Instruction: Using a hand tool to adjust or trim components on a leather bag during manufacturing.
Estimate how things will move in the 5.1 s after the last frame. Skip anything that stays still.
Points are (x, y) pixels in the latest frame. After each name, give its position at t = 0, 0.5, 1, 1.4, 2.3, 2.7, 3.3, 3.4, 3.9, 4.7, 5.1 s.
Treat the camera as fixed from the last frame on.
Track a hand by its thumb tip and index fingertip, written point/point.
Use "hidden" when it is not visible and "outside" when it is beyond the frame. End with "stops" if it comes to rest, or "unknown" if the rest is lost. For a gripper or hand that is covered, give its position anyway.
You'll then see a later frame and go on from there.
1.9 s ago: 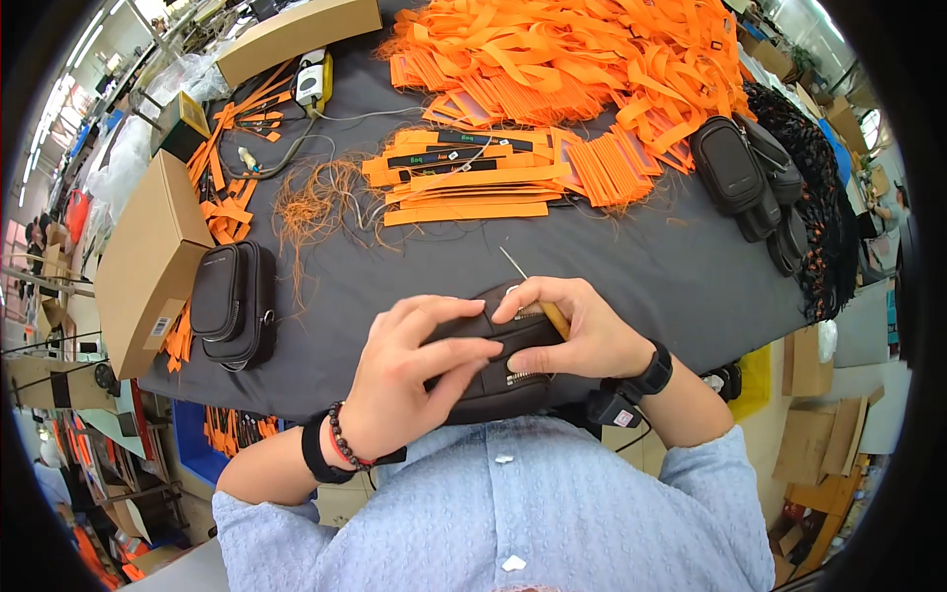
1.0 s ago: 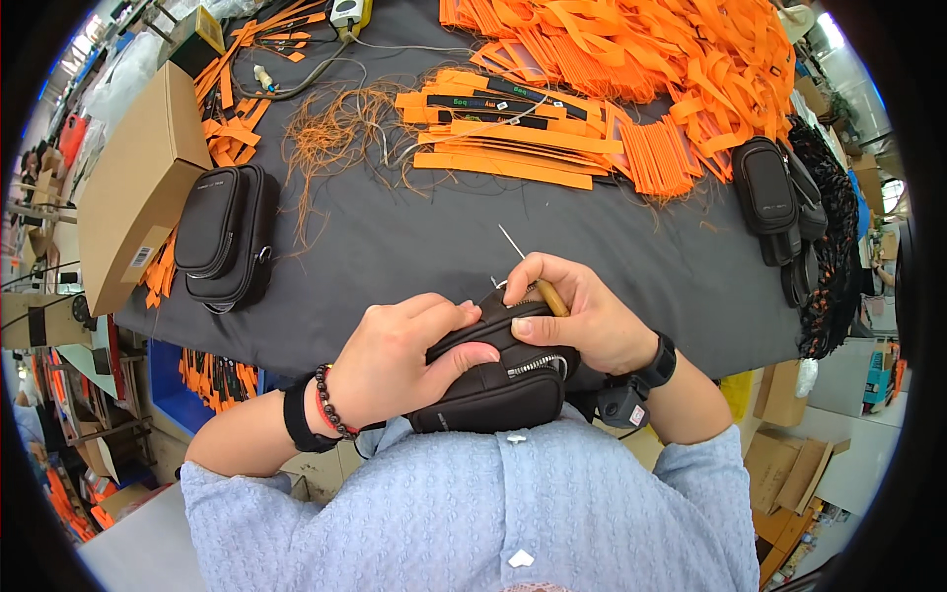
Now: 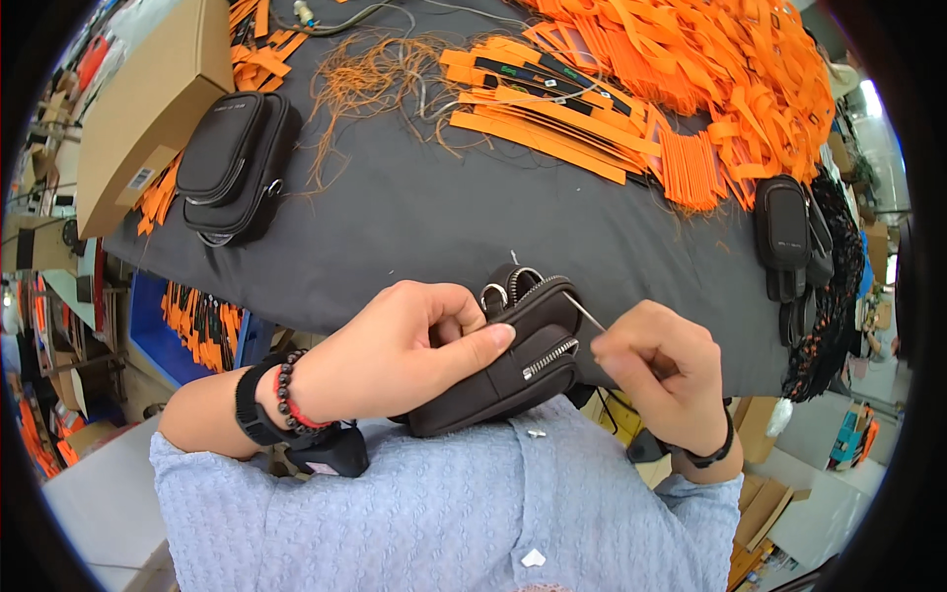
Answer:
dark brown leather zip bag: (496, 360) (455, 341) (458, 299) (512, 278) (515, 217) (525, 252) (544, 285) (544, 306) (535, 335) (533, 329) (535, 338)
wooden-handled awl: (621, 346) (597, 313) (555, 265) (620, 260) (601, 268) (613, 275) (618, 261) (619, 276) (591, 281) (593, 283) (594, 301)
left hand: (499, 336)/(467, 360) (448, 313)/(427, 334) (433, 241)/(425, 275) (489, 241)/(474, 268) (500, 227)/(477, 256) (431, 223)/(424, 222) (519, 270)/(532, 246) (525, 290)/(540, 259) (540, 327)/(549, 296) (531, 331)/(546, 294) (532, 338)/(554, 302)
right hand: (606, 365)/(597, 327) (634, 425)/(562, 273) (542, 305)/(497, 252) (605, 268)/(578, 249) (543, 276)/(579, 221) (584, 261)/(591, 233) (590, 254)/(586, 232) (593, 268)/(586, 245) (549, 299)/(557, 272) (545, 293)/(562, 286) (547, 308)/(562, 302)

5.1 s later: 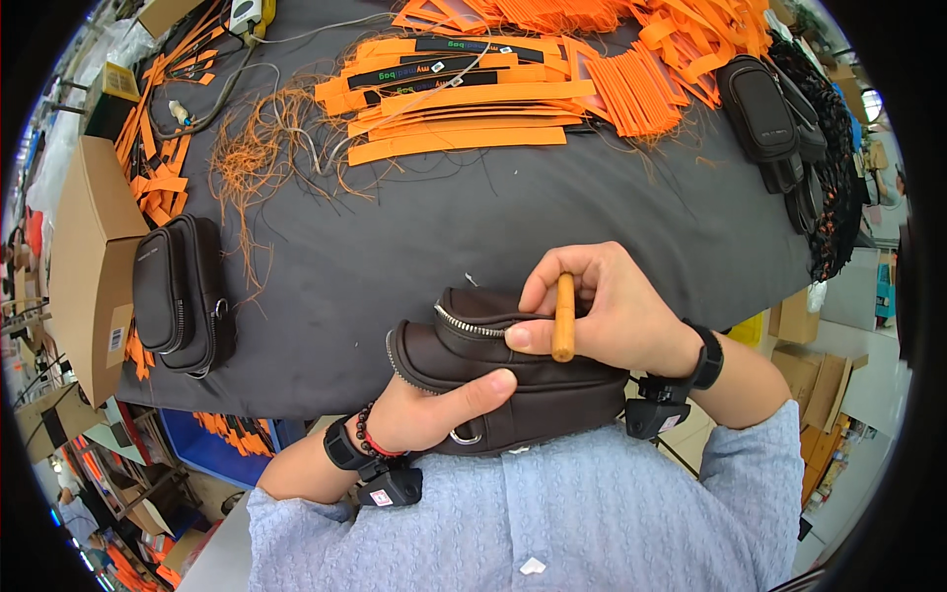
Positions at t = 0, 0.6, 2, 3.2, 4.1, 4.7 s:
dark brown leather zip bag: (511, 373) (510, 389) (520, 384) (512, 380) (510, 370) (478, 332)
wooden-handled awl: (564, 308) (568, 335) (702, 307) (625, 319) (650, 353) (608, 384)
left hand: (505, 379)/(521, 323) (502, 403)/(523, 346) (504, 371)/(530, 334) (503, 365)/(529, 332) (498, 355)/(525, 318) (470, 330)/(496, 290)
right hand: (511, 341)/(530, 318) (514, 370)/(537, 348) (704, 276)/(633, 339) (564, 331)/(566, 349) (615, 368)/(587, 367) (576, 392)/(557, 381)

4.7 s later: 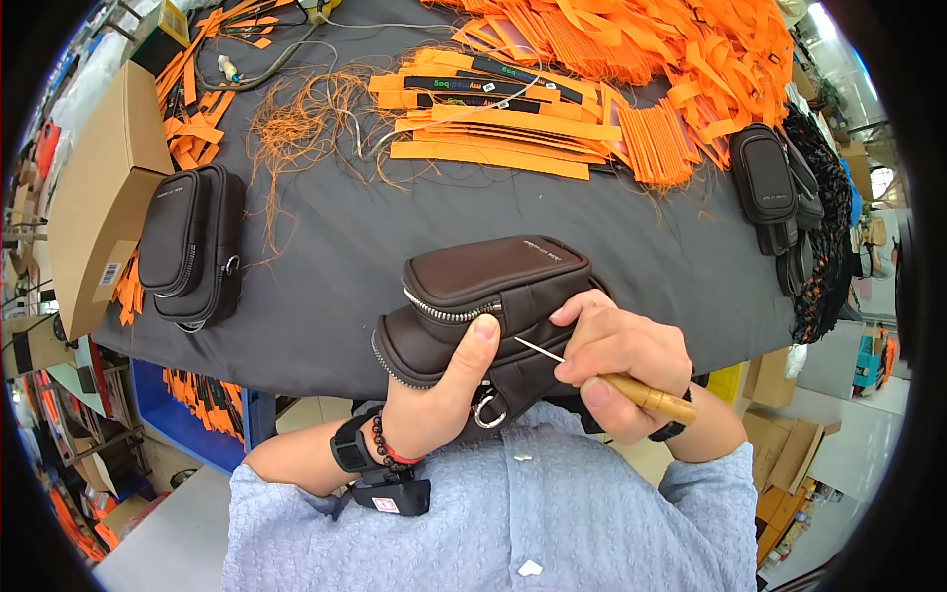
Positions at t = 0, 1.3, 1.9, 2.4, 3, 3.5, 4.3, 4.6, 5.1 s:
wooden-handled awl: (614, 380) (622, 362) (619, 362) (624, 351) (565, 399) (547, 394) (570, 392) (607, 388) (630, 383)
left hand: (491, 321)/(517, 291) (505, 343)/(516, 303) (506, 343)/(519, 302) (509, 343)/(517, 308) (475, 300)/(504, 289) (471, 295)/(500, 285) (479, 294)/(507, 284) (487, 307)/(516, 293) (507, 324)/(532, 304)
right hand: (584, 386)/(568, 374) (586, 362)/(572, 360) (581, 360)/(570, 360) (580, 349)/(577, 350) (536, 389)/(535, 377) (525, 387)/(527, 376) (538, 379)/(534, 372) (573, 379)/(565, 375) (589, 375)/(581, 373)

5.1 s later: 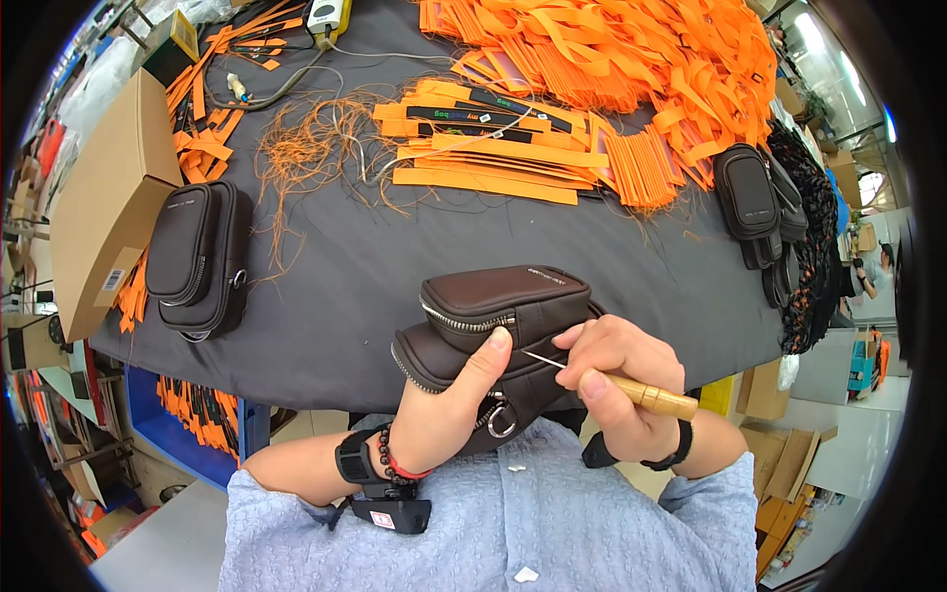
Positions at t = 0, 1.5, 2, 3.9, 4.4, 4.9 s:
dark brown leather zip bag: (500, 351) (506, 363) (501, 362) (509, 361) (513, 355) (511, 375)
wooden-handled awl: (617, 385) (550, 424) (580, 378) (547, 423) (573, 377) (591, 321)
left hand: (503, 336)/(525, 319) (494, 328)/(518, 325) (490, 327)/(517, 321) (498, 329)/(521, 318) (507, 320)/(529, 320) (527, 353)/(540, 330)
right hand: (579, 379)/(572, 378) (533, 415)/(528, 405) (553, 374)/(545, 359) (531, 412)/(521, 404) (553, 366)/(538, 355) (553, 343)/(558, 316)

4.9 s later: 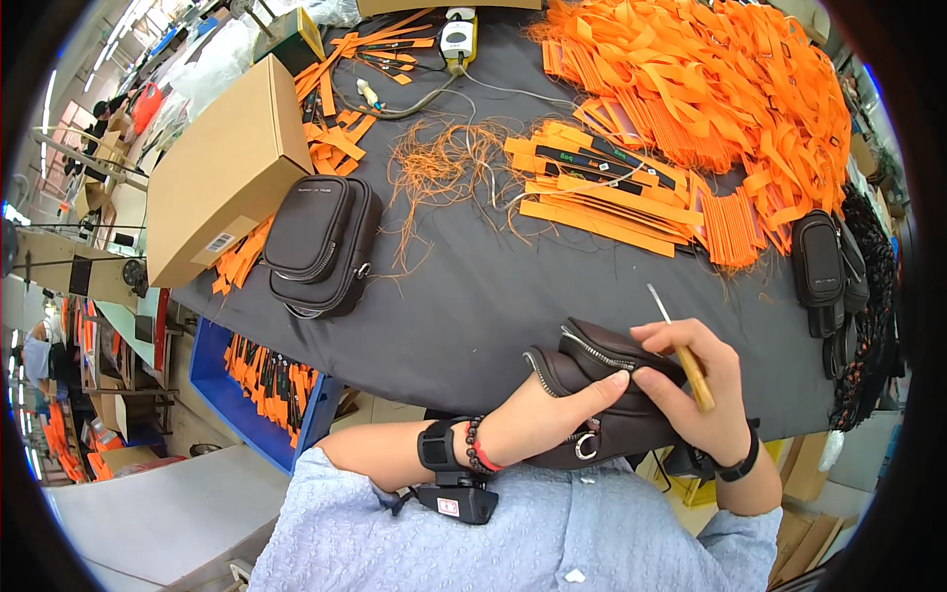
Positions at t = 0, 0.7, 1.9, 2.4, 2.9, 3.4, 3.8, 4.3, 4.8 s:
dark brown leather zip bag: (607, 397) (590, 402) (560, 441) (549, 416) (536, 405) (539, 403) (561, 409) (568, 414) (571, 414)
wooden-handled awl: (684, 355) (646, 352) (619, 374) (606, 357) (674, 314) stops
black thread snips: (687, 250) (687, 250) (687, 250) (687, 250) (687, 250) (687, 250) (710, 283) (738, 326) (737, 348)
left hand: (625, 378)/(636, 362) (587, 410)/(600, 370) (565, 430)/(575, 407) (547, 380)/(552, 369) (517, 366)/(530, 361) (516, 364)/(528, 360) (552, 384)/(558, 370) (567, 400)/(577, 376) (573, 402)/(587, 383)
right hand: (647, 374)/(655, 350) (599, 367)/(611, 358) (571, 389)/(577, 389) (572, 355)/(575, 357) (612, 346)/(640, 281) (709, 354)/(725, 326) (677, 271)/(685, 254) (749, 330)/(742, 299) (738, 358)/(719, 344)

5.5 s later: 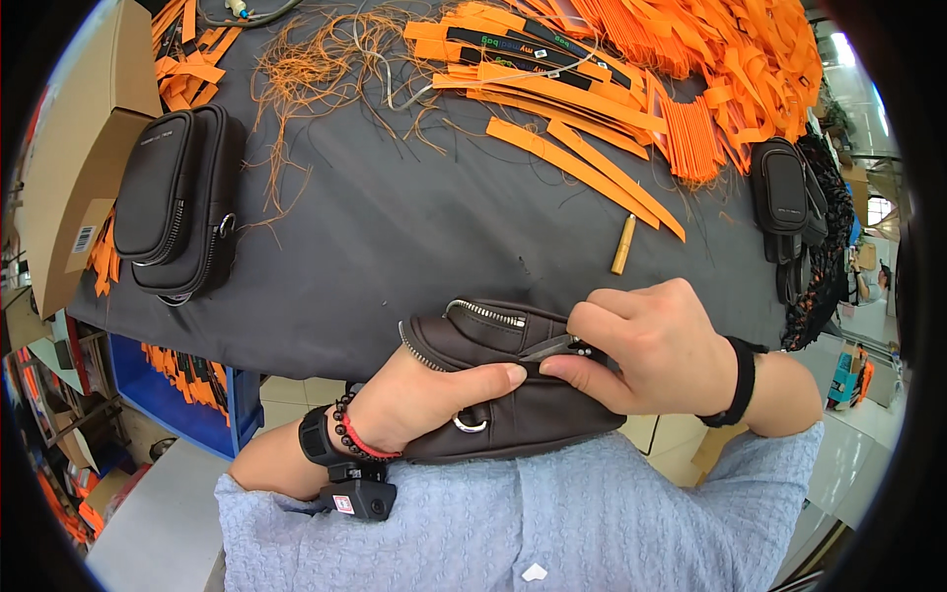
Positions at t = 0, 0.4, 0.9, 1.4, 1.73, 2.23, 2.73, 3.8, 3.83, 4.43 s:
dark brown leather zip bag: (515, 380) (514, 379) (521, 383) (507, 344) (522, 294) (525, 262) (483, 230) (486, 257) (487, 257) (526, 305)
black thread snips: (562, 348) (564, 346) (597, 282) (600, 269) (616, 328) (637, 299) (586, 301) (605, 238) (605, 239) (663, 283)
left hand: (518, 375)/(538, 338) (518, 368)/(536, 334) (528, 381)/(548, 326) (497, 363)/(479, 307) (496, 385)/(529, 287) (472, 351)/(495, 310) (489, 317)/(511, 282) (436, 309)/(488, 325) (435, 307)/(485, 321) (483, 364)/(531, 373)
right hand: (556, 371)/(599, 347) (554, 362)/(597, 345) (555, 326)/(569, 289) (548, 315)/(557, 268) (559, 333)/(600, 341) (589, 298)/(604, 231) (569, 293)/(559, 256) (551, 258)/(554, 227) (551, 257)/(552, 226) (592, 344)/(569, 251)

